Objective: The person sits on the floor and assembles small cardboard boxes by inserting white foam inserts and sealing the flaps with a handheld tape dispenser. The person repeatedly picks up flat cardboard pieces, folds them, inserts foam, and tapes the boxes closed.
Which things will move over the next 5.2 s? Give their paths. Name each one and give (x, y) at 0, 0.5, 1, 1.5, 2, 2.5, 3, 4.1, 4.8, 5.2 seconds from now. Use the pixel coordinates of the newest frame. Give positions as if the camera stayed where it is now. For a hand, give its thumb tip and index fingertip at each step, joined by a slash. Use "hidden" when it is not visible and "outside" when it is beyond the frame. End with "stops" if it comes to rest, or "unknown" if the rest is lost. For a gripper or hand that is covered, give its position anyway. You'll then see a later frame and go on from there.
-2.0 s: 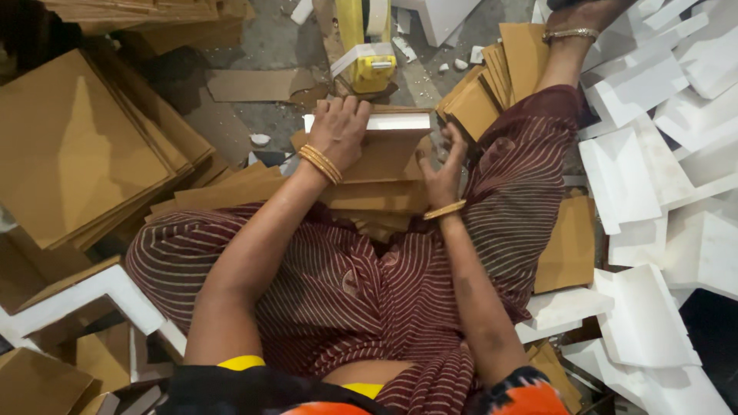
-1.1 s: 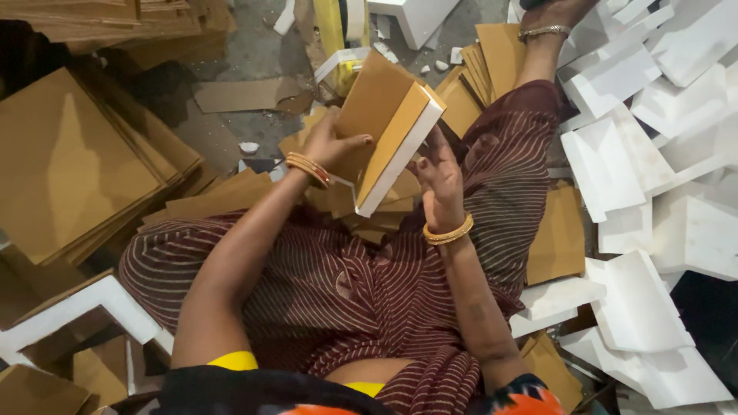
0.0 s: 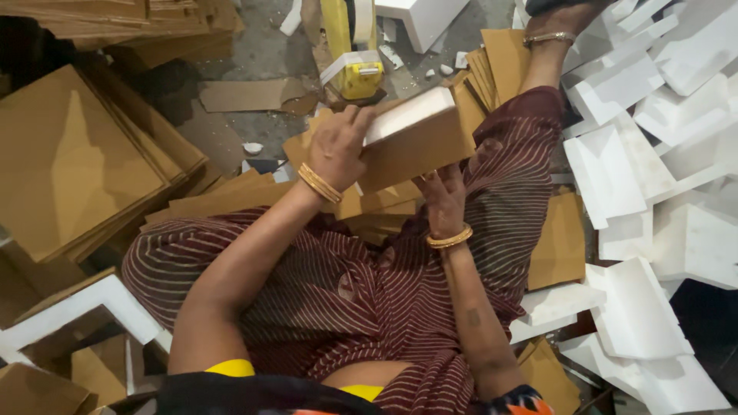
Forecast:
white L-shaped foam piece: (404, 118) (431, 160) (431, 159) (376, 135) (364, 164) (477, 139) hidden hidden hidden hidden
folded brown cardboard sheet: (415, 150) (437, 173) (439, 171) (389, 183) (397, 206) (402, 217) (384, 179) (348, 161) (256, 81) (195, 100)
folded brown cardboard sheet: hidden (420, 130) (423, 134) (380, 113) (360, 123) stops
white L-shaped foam piece: (604, 173) (604, 173) (604, 173) (604, 173) (604, 173) (604, 173) (604, 173) (451, 163) (372, 173) (366, 171)
left hand: (365, 147)/(374, 112) (401, 187)/(406, 146) (407, 198)/(401, 149) (368, 179)/(380, 130) (387, 196)/(388, 187) (384, 212)/(393, 197) (365, 163)/(366, 151) (339, 144)/(344, 118) (204, 68)/(206, 45) (257, 71)/(240, 37)
right hand: (432, 173)/(438, 149) (434, 171)/(433, 157) (428, 176)/(424, 167) (437, 174)/(443, 163) (411, 158)/(407, 118) (533, 174)/(547, 157) outside (476, 215)/(474, 200) (382, 212)/(368, 189) (372, 215)/(356, 183)

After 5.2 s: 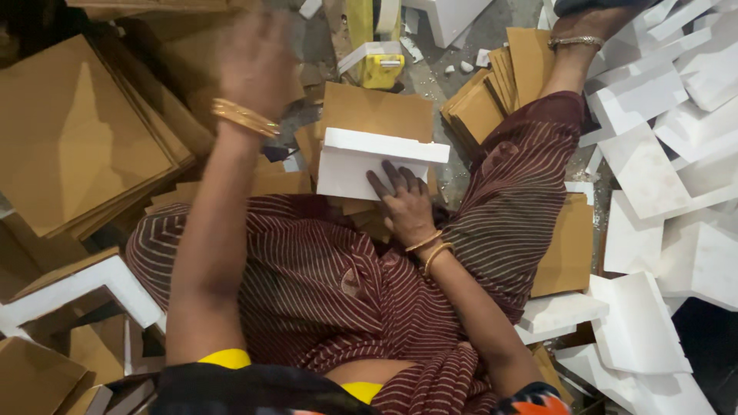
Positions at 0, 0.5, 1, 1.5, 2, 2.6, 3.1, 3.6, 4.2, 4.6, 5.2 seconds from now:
folded brown cardboard sheet: (208, 75) (208, 75) (208, 75) (208, 75) (226, 56) outside (366, 188) (379, 183) (381, 174) (375, 170) (375, 152)
white L-shaped foam piece: (378, 161) (376, 158) (376, 150) (360, 150) (359, 147) (357, 145) (371, 131) (377, 132) (378, 138) (374, 134) (365, 117)
left hand: (280, 49)/(267, 12) (375, 156)/(359, 123) (364, 138)/(366, 123) (293, 71)/(278, 72) (211, 31)/(202, 23) outside (343, 153)/(353, 142) (365, 151)/(371, 134) (344, 143)/(354, 122) (335, 149)/(340, 120) (347, 126)/(353, 110)
right hand: (380, 206)/(368, 172) (379, 197)/(365, 166) (380, 170)/(385, 142) (400, 146)/(394, 112) (397, 142)/(392, 111) (384, 140)/(389, 110) (396, 145)/(391, 106) (397, 149)/(390, 108) (401, 156)/(426, 99) (401, 164)/(419, 122) (387, 134)/(406, 112)

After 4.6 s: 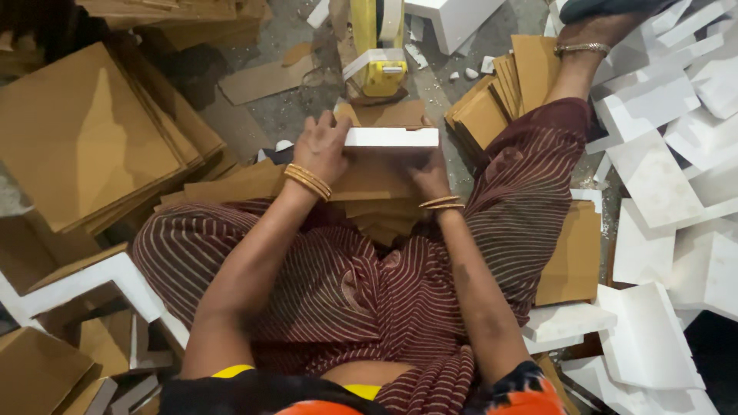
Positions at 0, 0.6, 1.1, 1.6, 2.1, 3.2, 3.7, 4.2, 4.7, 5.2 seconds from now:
folded brown cardboard sheet: (375, 173) (375, 157) (375, 155) (362, 152) (361, 150) (366, 146) (361, 145) (364, 147) (379, 169) (402, 158)
white L-shaped foam piece: (378, 137) (368, 120) (369, 119) (353, 116) (352, 117) (357, 109) (354, 110) (359, 114) (380, 131) (410, 121)
left hand: (338, 152)/(343, 124) (350, 130)/(356, 114) (356, 124)/(363, 105) (339, 128)/(348, 94) (340, 126)/(343, 105) (350, 124)/(352, 97) (344, 118)/(350, 94) (350, 122)/(355, 102) (375, 137)/(378, 124) (360, 126)/(363, 107)
right hand: (405, 167)/(423, 125) (390, 137)/(409, 116) (396, 144)/(408, 119) (394, 140)/(401, 103) (397, 144)/(398, 106) (404, 135)/(404, 135) (418, 99)/(415, 87) (400, 97)/(392, 94) (426, 114)/(427, 101) (466, 134)/(450, 101)

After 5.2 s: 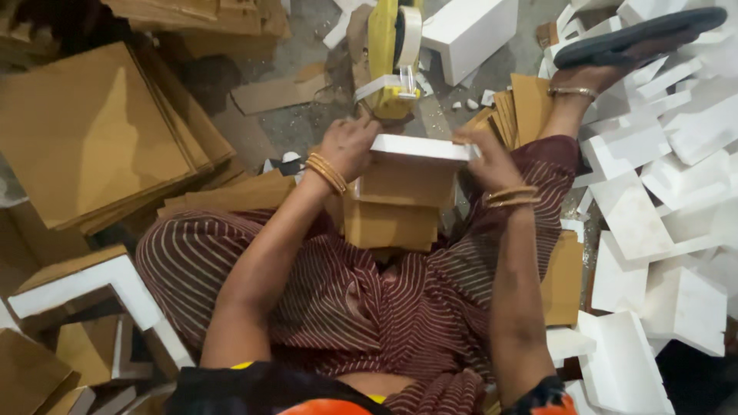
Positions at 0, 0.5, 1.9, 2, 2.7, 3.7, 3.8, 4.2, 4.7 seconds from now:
folded brown cardboard sheet: (407, 182) (403, 184) (409, 178) (410, 178) (414, 186) (451, 163) (424, 166) (385, 178) (382, 177)
white L-shaped foam piece: (415, 148) (414, 150) (429, 140) (429, 141) (425, 155) (454, 115) (425, 132) (377, 143) (374, 143)
left hand: (367, 149)/(372, 131) (367, 149)/(379, 131) (384, 155)/(387, 131) (381, 155)/(386, 132) (369, 157)/(377, 142) (416, 163)/(412, 126) (399, 157)/(397, 130) (371, 151)/(386, 127) (372, 147)/(382, 129)
right hand: (467, 165)/(453, 133) (415, 100)/(411, 101) (419, 156)/(420, 154) (425, 143)/(426, 141) (409, 135)/(408, 131) (466, 176)/(471, 163) (431, 191)/(437, 170) (441, 98)/(433, 97) (414, 160)/(409, 159)

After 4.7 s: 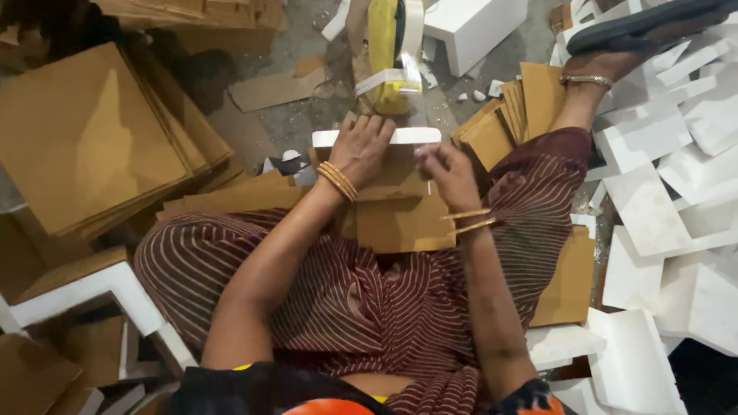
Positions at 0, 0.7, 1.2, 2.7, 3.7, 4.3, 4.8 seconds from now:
folded brown cardboard sheet: (390, 173) (390, 169) (386, 169) (412, 179) (410, 176) (416, 179) (421, 179)
white L-shaped foam piece: (381, 137) (380, 136) (378, 133) (421, 146) (433, 135) (427, 145) (426, 144)
right hand: (423, 155)/(418, 154) (438, 140)/(439, 125) (416, 110)/(412, 109) (425, 97)/(424, 103) (416, 158)/(418, 152) (403, 122)/(401, 113) (427, 130)/(432, 123)

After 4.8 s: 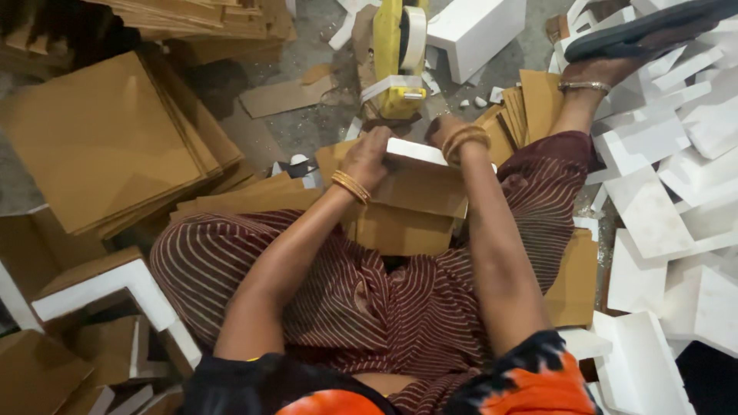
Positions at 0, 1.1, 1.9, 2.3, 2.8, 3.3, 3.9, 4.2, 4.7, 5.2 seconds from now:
white L-shaped foam piece: (475, 32) (475, 32) (475, 32) (475, 32) (475, 32) (475, 32) (487, 24) (497, 15) (472, 154) (414, 214)
flat brown cardboard sheet: (404, 229) (404, 229) (404, 229) (407, 209) (389, 200) (382, 207) stops
left hand: (385, 155)/(389, 138) (401, 171)/(383, 119) (390, 177)/(389, 145) (378, 177)/(374, 137) (375, 173)/(364, 123) (377, 184)/(370, 131) (379, 181)/(371, 133) (377, 184)/(368, 133) (365, 169)/(361, 134) (353, 152)/(372, 128)
right hand: (428, 140)/(432, 134) (468, 182)/(473, 154) (341, 209)/(317, 183) (445, 205)/(477, 186) (430, 193)/(447, 177) (479, 73)/(469, 91) (487, 67)/(469, 76) (498, 60)/(491, 66) (479, 228)/(490, 210) (421, 260)/(421, 225)

